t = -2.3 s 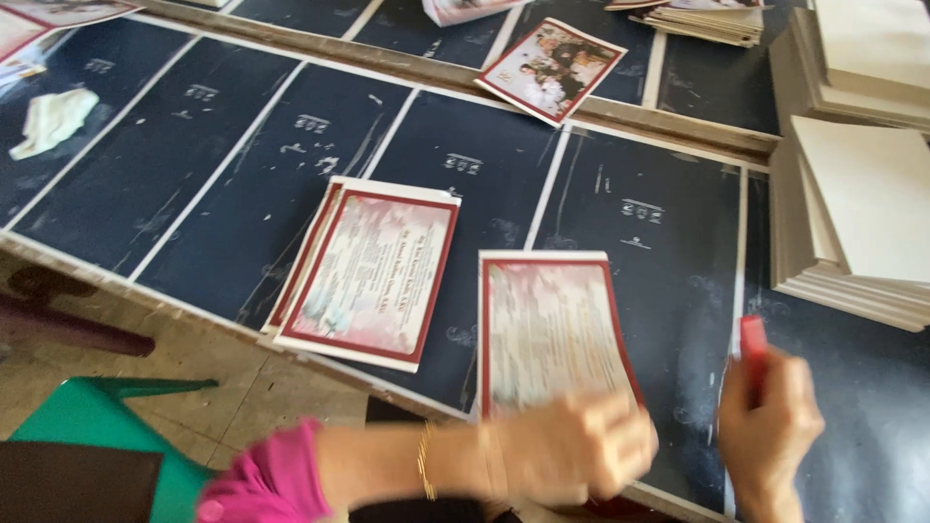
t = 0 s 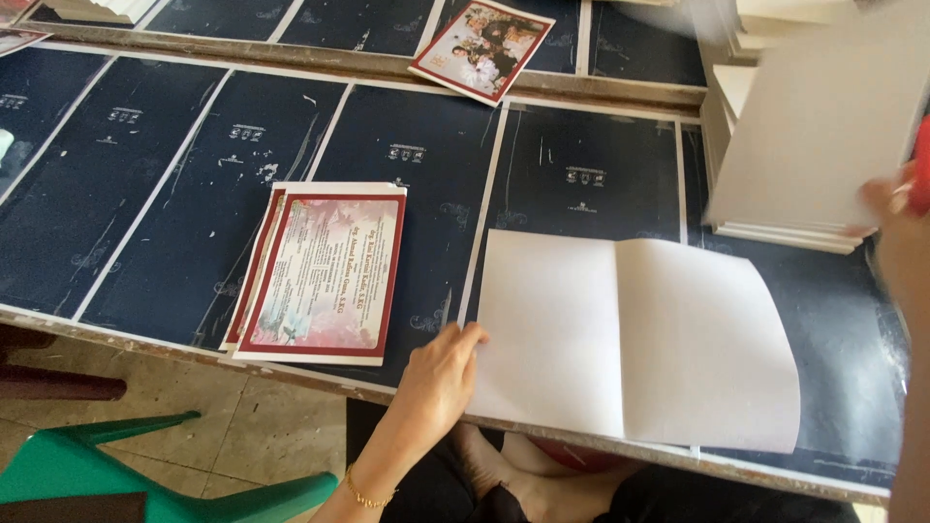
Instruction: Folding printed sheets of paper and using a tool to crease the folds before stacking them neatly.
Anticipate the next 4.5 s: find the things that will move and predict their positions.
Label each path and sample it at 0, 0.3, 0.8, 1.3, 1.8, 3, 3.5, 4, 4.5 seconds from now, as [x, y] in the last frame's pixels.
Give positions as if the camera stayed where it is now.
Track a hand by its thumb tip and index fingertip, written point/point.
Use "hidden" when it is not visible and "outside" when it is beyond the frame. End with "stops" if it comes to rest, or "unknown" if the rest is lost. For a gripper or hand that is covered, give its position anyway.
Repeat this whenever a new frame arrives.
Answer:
red creasing tool: [920, 167] [726, 364] [652, 385] [651, 385] [688, 353] [615, 381] [505, 240] [588, 354] [651, 251]
red-bordered folded invitation sheet: [625, 337] [706, 345] [646, 343] [628, 342] [625, 342] [555, 318] [562, 315] [555, 320] [561, 324]
white cardboard insert: [821, 131] [595, 284] [554, 323] [549, 331] [547, 333] hidden hidden hidden hidden
left hand: [472, 353]/[483, 342] [503, 342]/[504, 295] [479, 368]/[480, 321] [491, 390]/[495, 327] [492, 392]/[494, 329] [498, 384]/[502, 319] [501, 391]/[502, 327] [503, 390]/[499, 326] [499, 380]/[514, 312]
right hand: [847, 199]/[860, 199] [665, 365]/[687, 342] [617, 398]/[633, 381] [615, 395]/[612, 353] [678, 363]/[677, 338] [605, 381]/[560, 353] [495, 233]/[490, 218] [568, 342]/[539, 332] [630, 253]/[628, 244]

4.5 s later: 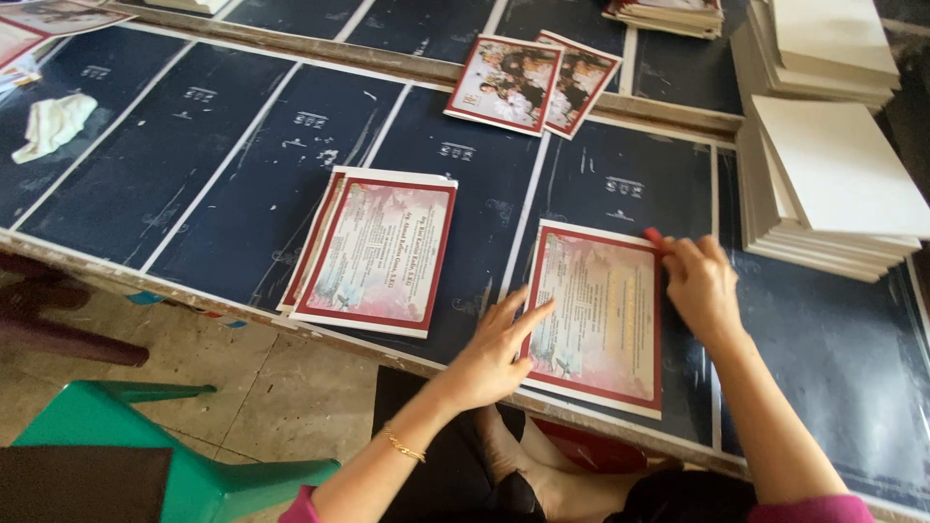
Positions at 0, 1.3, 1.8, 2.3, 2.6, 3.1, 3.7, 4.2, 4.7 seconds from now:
red creasing tool: [683, 259] [693, 270] [696, 271] [708, 250] [633, 355] [578, 420] [712, 399] outside outside
red-bordered folded invitation sheet: [596, 315] [390, 247] stops
red-bordered folded invitation sheet: [578, 83] [578, 83] [623, 56] [836, 3] [687, 259] [654, 327] [669, 342] [718, 320] [691, 311]
left hand: [533, 362]/[553, 300] [513, 141]/[518, 139] [566, 121]/[563, 122] [576, 93]/[580, 98] [535, 284]/[542, 285] [548, 365]/[557, 365] [552, 378]/[553, 350] [513, 361]/[519, 324] [516, 362]/[526, 335]
right hand: [663, 260]/[661, 251] [680, 262]/[681, 244] [679, 261]/[680, 243] [712, 268]/[713, 243] [601, 347]/[624, 326] [575, 398]/[580, 403] [691, 400]/[684, 393] [912, 361]/[919, 374] [879, 217]/outside

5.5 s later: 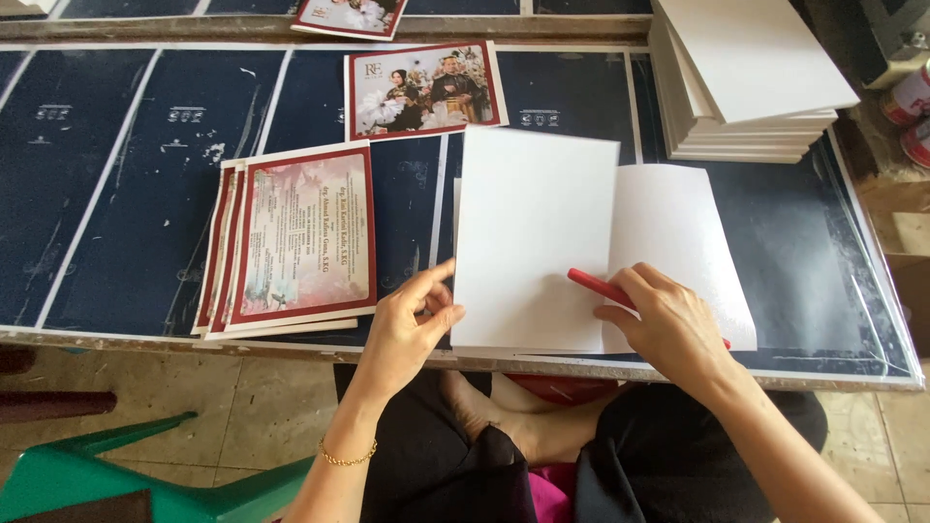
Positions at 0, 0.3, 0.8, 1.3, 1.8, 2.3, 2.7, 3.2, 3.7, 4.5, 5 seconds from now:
red creasing tool: [632, 301] [629, 306] [628, 305] [632, 336] [620, 371] [600, 335] [594, 326] [617, 203] [602, 184] [643, 323] [706, 291]
red-bordered folded invitation sheet: [625, 261] [605, 263] [593, 264] [591, 267] [591, 260] [539, 262] [538, 265] [545, 268] [545, 270] [469, 232] [316, 242]
white cardboard insert: [535, 240] [525, 255] [517, 268] [516, 271] [526, 272] hidden hidden hidden hidden hidden hidden
left hand: [460, 311]/[456, 266] [462, 320]/[455, 278] [462, 328]/[468, 278] [459, 333]/[468, 287] [476, 321]/[485, 282] [480, 347]/[480, 286] [478, 345]/[480, 290] [482, 342]/[485, 294] [485, 343]/[484, 294] [390, 249]/[402, 238] [378, 156]/[386, 144]
right hand: [598, 314]/[613, 297] [593, 316]/[606, 298] [595, 314]/[588, 282] [612, 360]/[609, 360] [643, 367]/[603, 337] [551, 346]/[554, 307] [567, 335]/[550, 306] [572, 196]/[568, 180] [565, 174]/[554, 158] [632, 309]/[589, 294] [676, 272]/[667, 247]

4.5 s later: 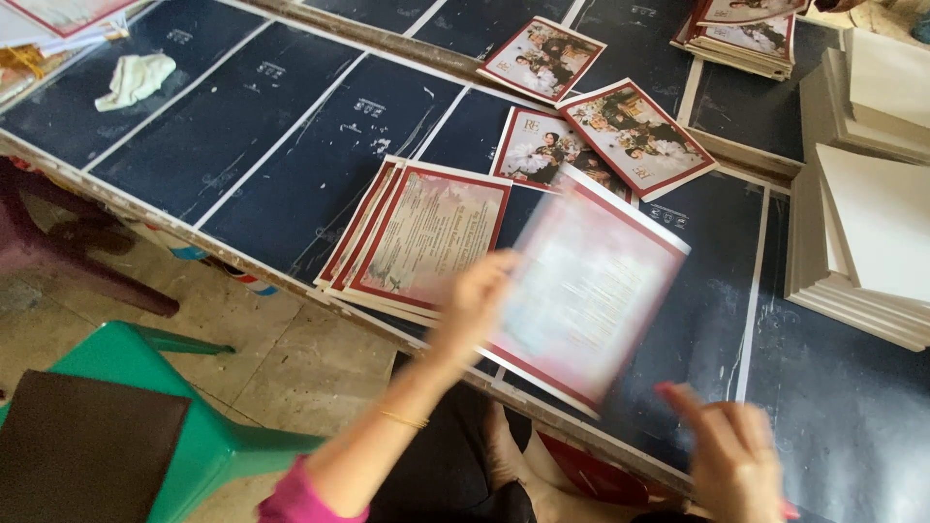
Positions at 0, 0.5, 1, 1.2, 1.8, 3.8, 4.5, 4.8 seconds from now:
red creasing tool: [719, 443] [791, 440] [794, 445] [800, 442] [618, 449] outside [723, 446] [719, 445]
red-bordered folded invitation sheet: [584, 291] [442, 246] stops
red-bordered folded invitation sheet: [555, 153] [571, 156] [626, 139] [741, 118] [662, 355] [710, 362] [732, 376] [697, 371]
white cardboard insert: [883, 225] [883, 225] [883, 225] [883, 225] [883, 225] [898, 206] [626, 332] [613, 344]
left hand: [518, 278]/[527, 272] [518, 195]/[529, 188] [589, 145]/[582, 154] [638, 119]/[633, 130] [575, 365]/[589, 346] [557, 340]/[570, 309] [544, 372]/[558, 327] [540, 373]/[564, 333]
right hand: [709, 425]/[672, 392] [762, 408]/[760, 380] [765, 412]/[762, 381] [780, 418]/[783, 385] [594, 431]/[597, 425] outside [668, 429]/[685, 425] [670, 428]/[679, 409]

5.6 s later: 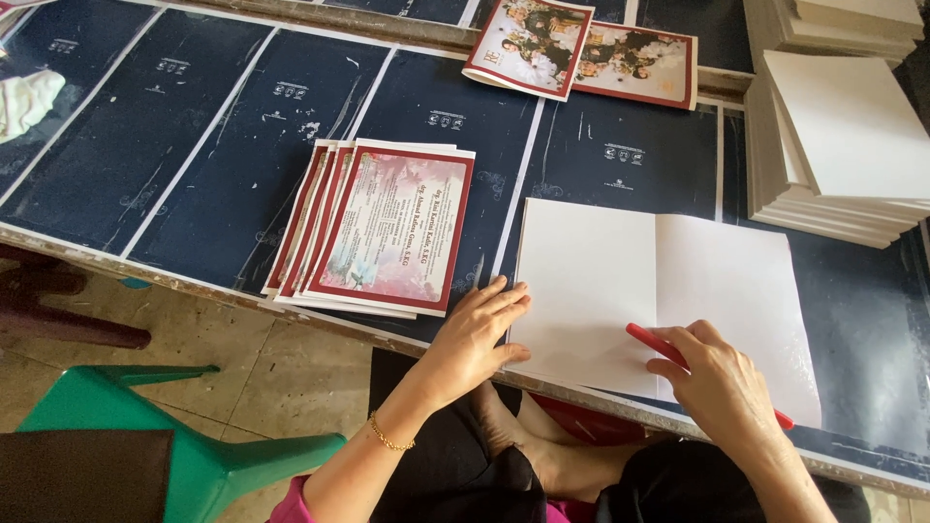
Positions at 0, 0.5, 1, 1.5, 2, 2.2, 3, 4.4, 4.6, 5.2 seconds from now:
red creasing tool: [700, 370] [758, 479] [656, 358] [656, 364] [571, 219] [575, 216] [637, 385] [786, 355] [792, 349] [615, 401]
red-bordered folded invitation sheet: [660, 308] [654, 335] [603, 270] [604, 273] [604, 282] [601, 278] [604, 273] [407, 236] stops
white cardboard insert: [584, 296] [580, 317] hidden hidden hidden hidden hidden hidden hidden hidden
red-bordered folded invitation sheet: hidden hidden hidden [546, 45] [546, 45] [546, 45] [546, 45] outside [641, 16] [623, 293]
left hand: [526, 358]/[530, 301] [512, 375]/[524, 317] [526, 301]/[532, 250] [534, 336]/[544, 284] [540, 333]/[542, 293] [540, 333]/[544, 289] [546, 278]/[533, 241] [546, 56]/[554, 63] [576, 82]/[576, 90] [555, 335]/[557, 324]
right hand: [654, 361]/[655, 342] [683, 466]/[675, 476] [595, 356]/[603, 314] [626, 355]/[605, 322] [550, 198]/[544, 191] [549, 209]/[540, 198] [585, 360]/[569, 346] [753, 321]/[752, 305] [757, 323]/[771, 299] [592, 390]/[578, 372]

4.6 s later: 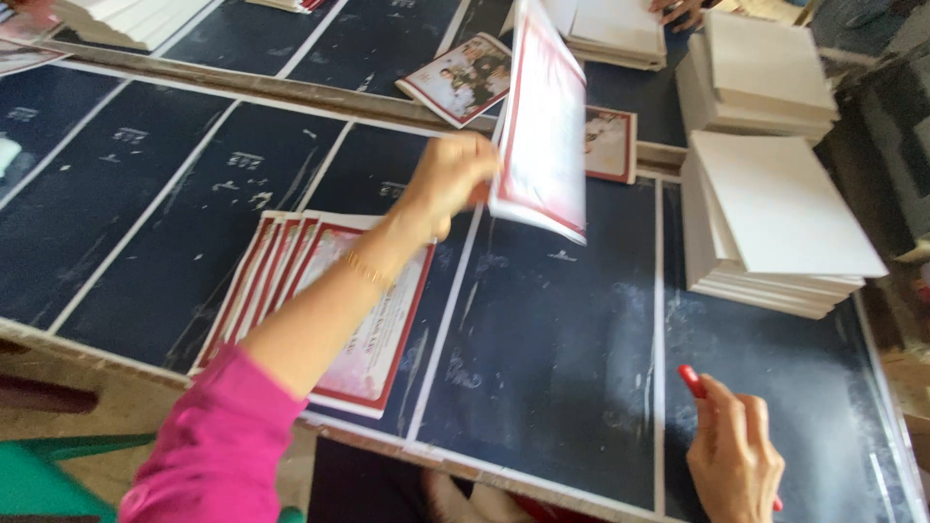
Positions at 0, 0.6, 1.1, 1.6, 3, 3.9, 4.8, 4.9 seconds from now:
red creasing tool: [727, 433] [542, 499] [549, 478] [675, 433] [764, 385] [669, 449] outside outside
red-bordered folded invitation sheet: [542, 123] [535, 391] [549, 400] [569, 393] [596, 446] [613, 401] [601, 425] [599, 427]
white cardboard insert: [782, 203] [782, 203] [782, 203] [782, 203] [608, 263] [539, 369] [525, 399] [526, 397]
left hand: [501, 169]/[501, 178] [479, 427]/[485, 412] [490, 433]/[489, 422] [487, 427]/[495, 403] [491, 377]/[491, 324] [471, 397]/[474, 344] [466, 449]/[475, 383] [469, 446]/[476, 381]
right hand: [693, 403]/[704, 378] [520, 485]/[504, 466] [510, 476]/[536, 486] [644, 446]/[628, 442] [690, 372]/[724, 352] [602, 435]/[621, 425] outside outside

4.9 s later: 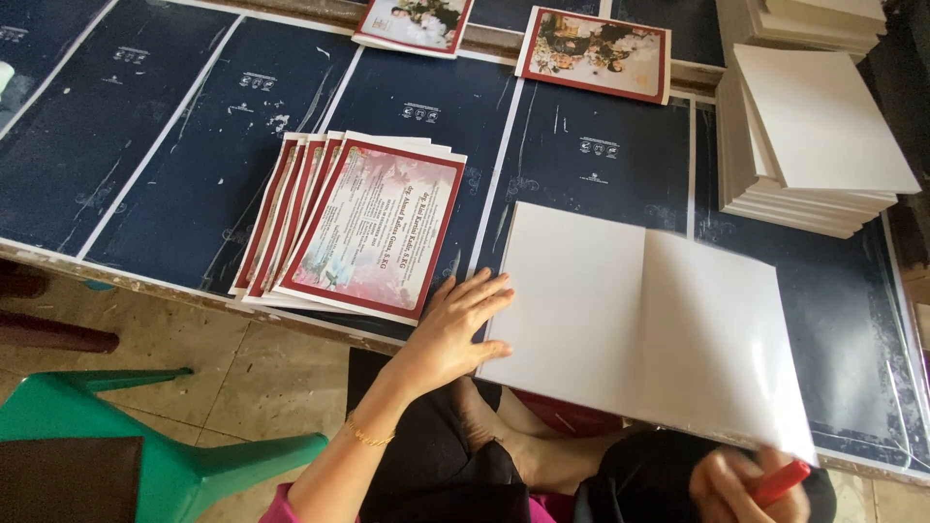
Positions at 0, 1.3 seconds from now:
red creasing tool: [775, 485] [629, 367]
red-bordered folded invitation sheet: [642, 327] [586, 278]
left hand: [508, 354]/[513, 295] [518, 336]/[530, 288]
right hand: [708, 456]/[716, 454] [601, 345]/[587, 334]

